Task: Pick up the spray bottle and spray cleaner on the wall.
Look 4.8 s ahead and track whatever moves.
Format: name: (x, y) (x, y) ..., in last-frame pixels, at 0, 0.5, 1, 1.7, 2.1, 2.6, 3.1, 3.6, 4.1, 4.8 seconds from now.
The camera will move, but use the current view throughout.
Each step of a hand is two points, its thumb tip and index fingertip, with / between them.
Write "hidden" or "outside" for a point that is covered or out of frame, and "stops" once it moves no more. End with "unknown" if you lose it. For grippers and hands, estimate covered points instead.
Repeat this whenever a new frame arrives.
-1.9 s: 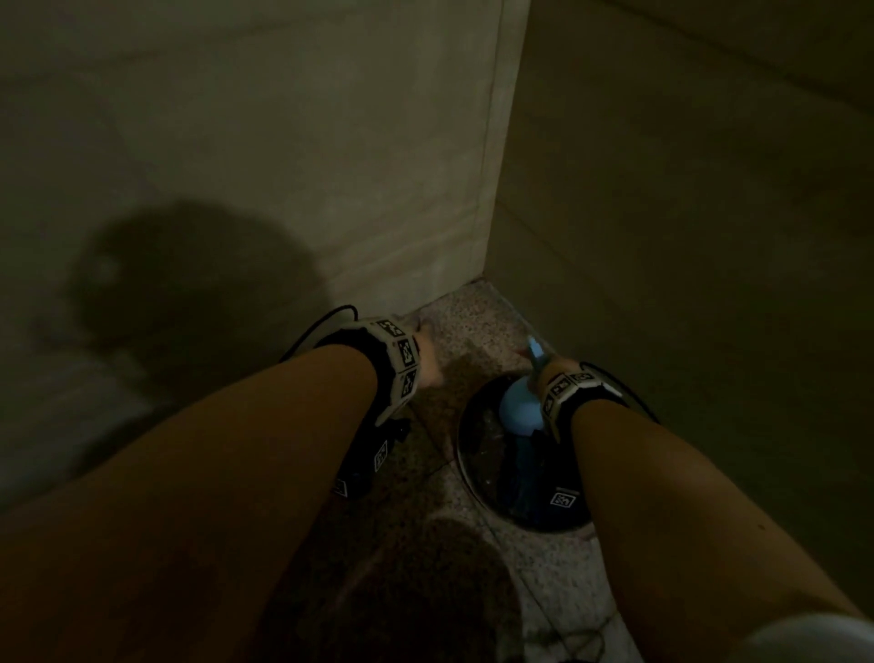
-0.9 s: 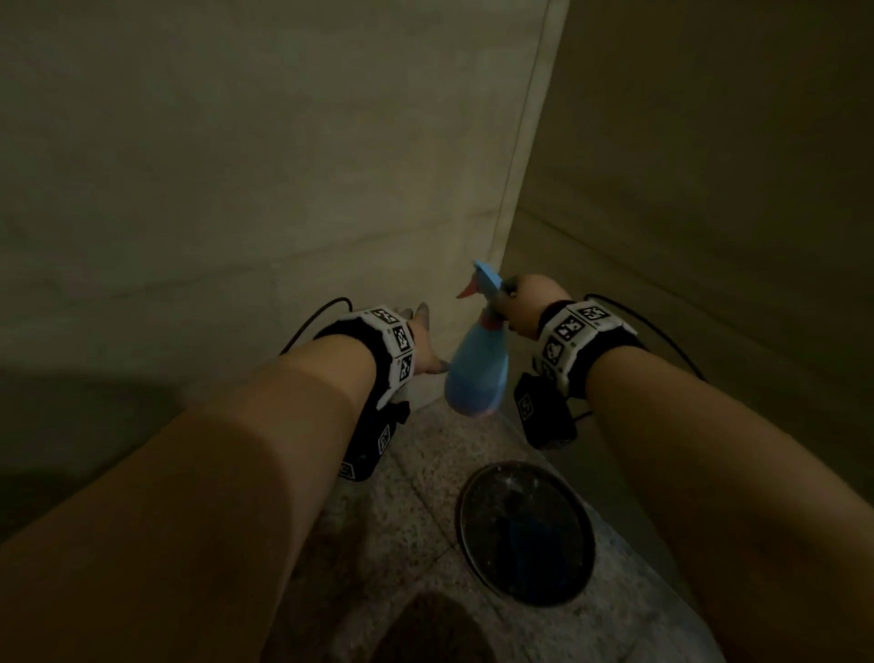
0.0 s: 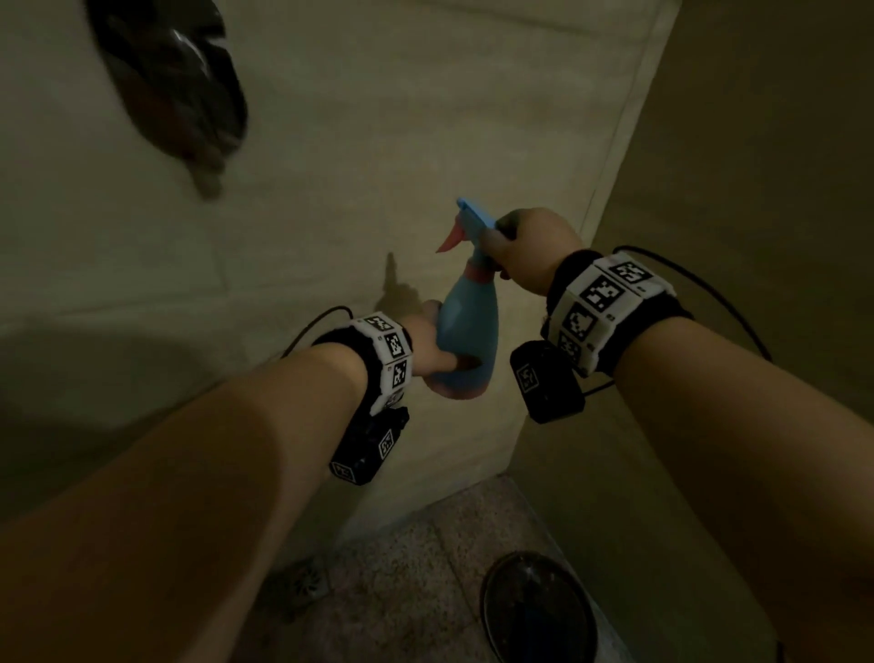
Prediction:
blue spray bottle with pink trigger: (468, 312) (350, 14) hidden hidden hidden hidden hidden outside outside outside
left hand: (469, 361)/(441, 314) (386, 123)/(304, 48) unknown
right hand: (479, 228)/(487, 256) outside unknown

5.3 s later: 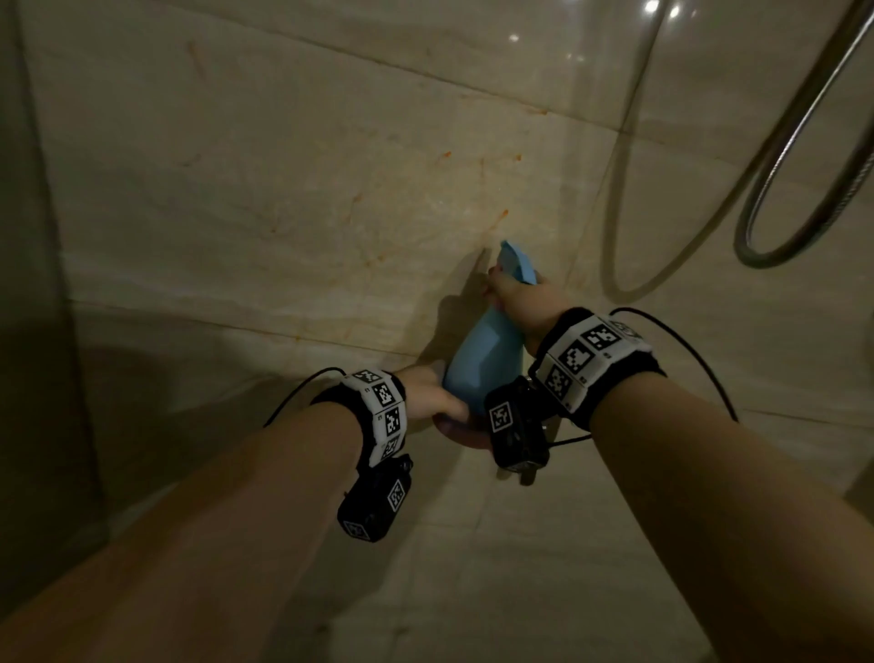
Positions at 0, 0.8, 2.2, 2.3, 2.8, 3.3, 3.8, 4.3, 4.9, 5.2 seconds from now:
blue spray bottle with pink trigger: (489, 350) (400, 359) (188, 457) (194, 464) (243, 470) (278, 449) (291, 480) (302, 503) (364, 486) (395, 476)
left hand: (474, 427)/(464, 388) (372, 430)/(378, 394) (172, 549)/(200, 509) (176, 557)/(200, 513) (218, 546)/(233, 527) (246, 509)/(255, 500) (268, 546)/(271, 535) (281, 569)/(283, 549) (333, 545)/(335, 531) (367, 532)/(367, 508)
right hand: (480, 270)/(485, 282) (388, 278)/(392, 298) (182, 382)/(182, 402) (190, 389)/(188, 408) (243, 392)/(261, 388) (283, 374)/(299, 372) (290, 410)/(309, 402) (306, 430)/(321, 431) (373, 416)/(385, 417) (406, 408)/(413, 411)

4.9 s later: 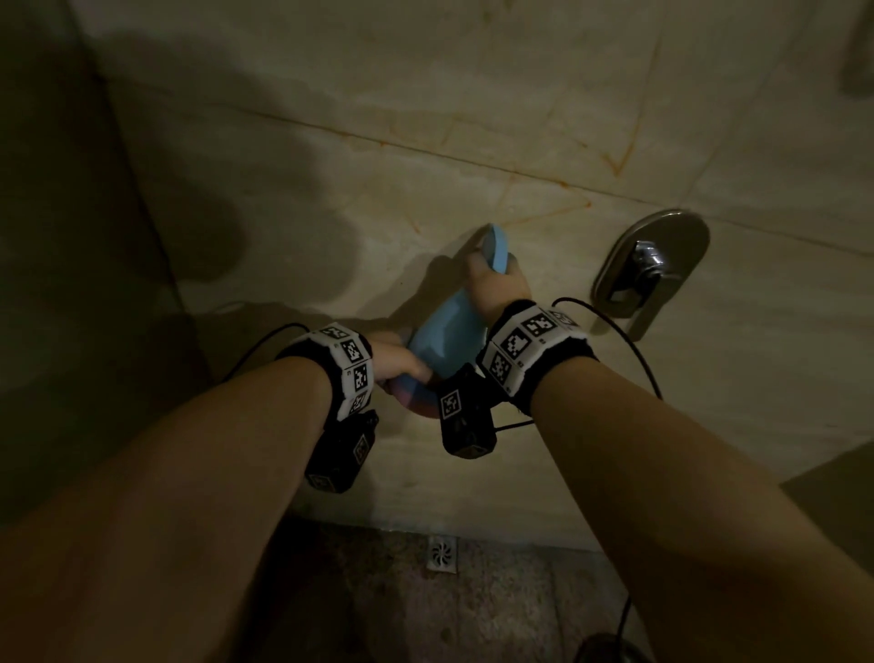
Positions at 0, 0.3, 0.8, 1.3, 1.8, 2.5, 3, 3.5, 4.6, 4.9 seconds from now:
blue spray bottle with pink trigger: (455, 329) (491, 321) (538, 305) (559, 297) (531, 251) (474, 294) (437, 219) (385, 96) outside outside
left hand: (423, 383)/(421, 371) (460, 374)/(454, 352) (509, 365)/(498, 338) (519, 355)/(524, 328) (504, 321)/(494, 285) (447, 358)/(446, 339) (414, 294)/(408, 254) (376, 185)/(355, 157) (444, 63)/(423, 28) (463, 8)/outside
right hand: (470, 252)/(479, 257) (513, 243)/(515, 250) (567, 221)/(565, 231) (591, 205)/(591, 219) (547, 158)/(549, 173) (482, 206)/(484, 221) (443, 105)/(457, 116) outside outside outside

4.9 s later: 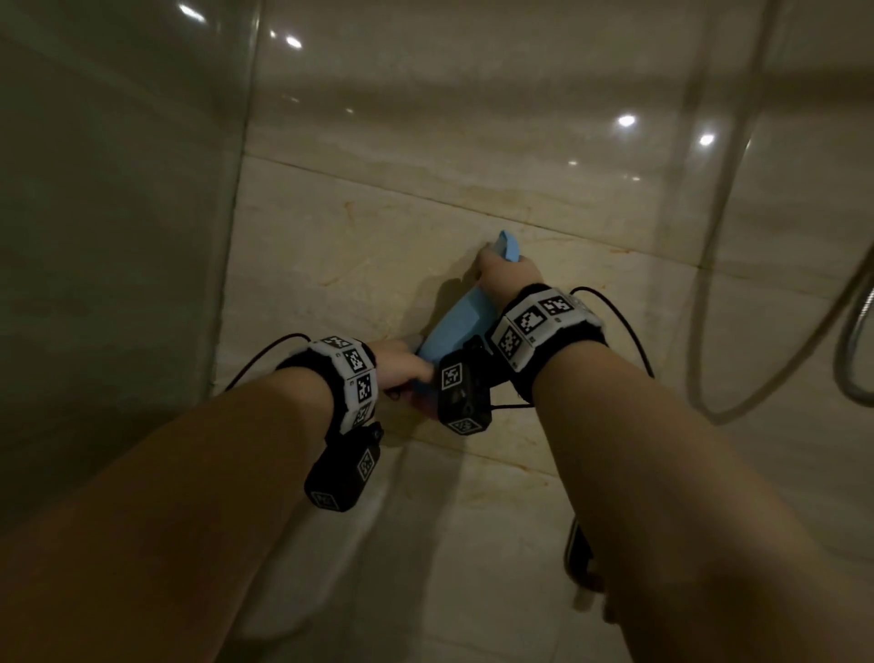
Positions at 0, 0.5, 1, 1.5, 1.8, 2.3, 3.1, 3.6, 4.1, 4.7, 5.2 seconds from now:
blue spray bottle with pink trigger: (462, 325) (516, 352) (525, 370) (382, 356) (363, 367) (456, 442) outside outside outside outside outside
left hand: (441, 385)/(441, 359) (483, 408)/(481, 383) (489, 438)/(485, 396) (355, 428)/(351, 380) (354, 436)/(336, 381) (439, 525)/(423, 455) outside outside outside outside outside
right hand: (483, 251)/(485, 271) (540, 277)/(537, 294) (541, 287)/(544, 304) (388, 262)/(420, 280) (360, 277)/(391, 304) (481, 342)/(485, 379) outside outside outside outside outside

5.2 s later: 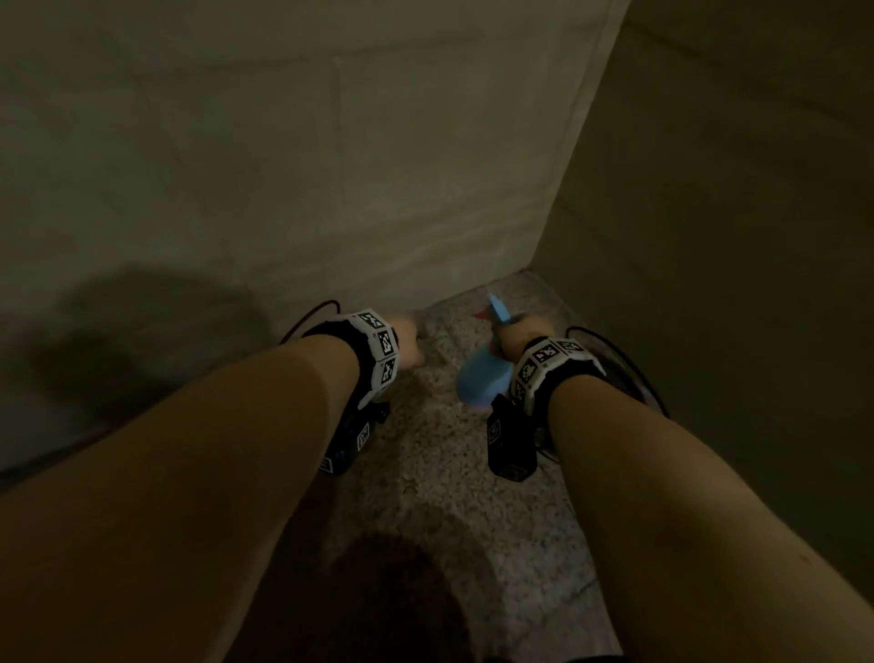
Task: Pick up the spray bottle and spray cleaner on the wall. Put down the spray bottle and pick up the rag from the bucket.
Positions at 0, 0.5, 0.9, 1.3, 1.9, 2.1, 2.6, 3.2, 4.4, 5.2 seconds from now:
blue spray bottle with pink trigger: (488, 368) (464, 386) (457, 379) (463, 381) (463, 370) stops
dark teal rag: (580, 423) (580, 423) (580, 423) (580, 423) (569, 426) (568, 427) (566, 425) (586, 391) outside hidden
left hand: (418, 357)/(419, 353) (424, 374)/(418, 374) (419, 397)/(413, 376) (452, 404)/(443, 397) (512, 421)/(507, 416) (529, 429)/(518, 422) (533, 427)/(535, 426) (541, 406)/(539, 399) outside unknown
right hand: (496, 324)/(505, 338) (478, 357)/(482, 360) (468, 352)/(469, 349) (473, 364)/(478, 357) (583, 415)/(594, 415) (584, 425)/(607, 427) (598, 430)/(603, 438) (619, 375)/(627, 375) outside unknown

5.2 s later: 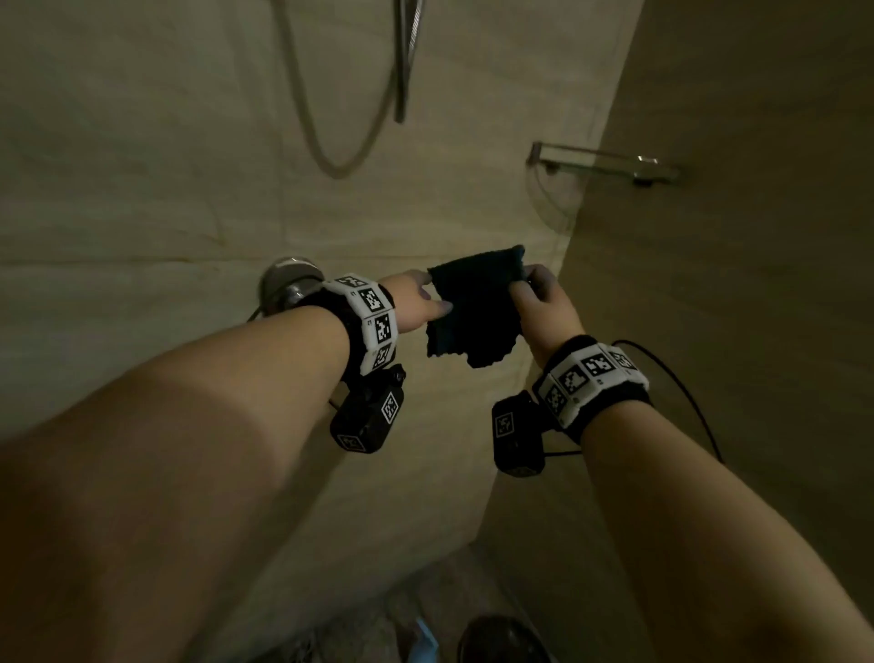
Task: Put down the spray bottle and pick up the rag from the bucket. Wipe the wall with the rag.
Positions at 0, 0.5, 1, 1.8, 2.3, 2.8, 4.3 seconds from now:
dark teal rag: (477, 303) (281, 234) (1, 162) outside outside outside outside
left hand: (454, 301)/(428, 274) (243, 216)/(234, 234) outside outside outside outside outside
right hand: (510, 282)/(507, 282) (321, 198)/(319, 199) (81, 131)/(70, 86) unknown

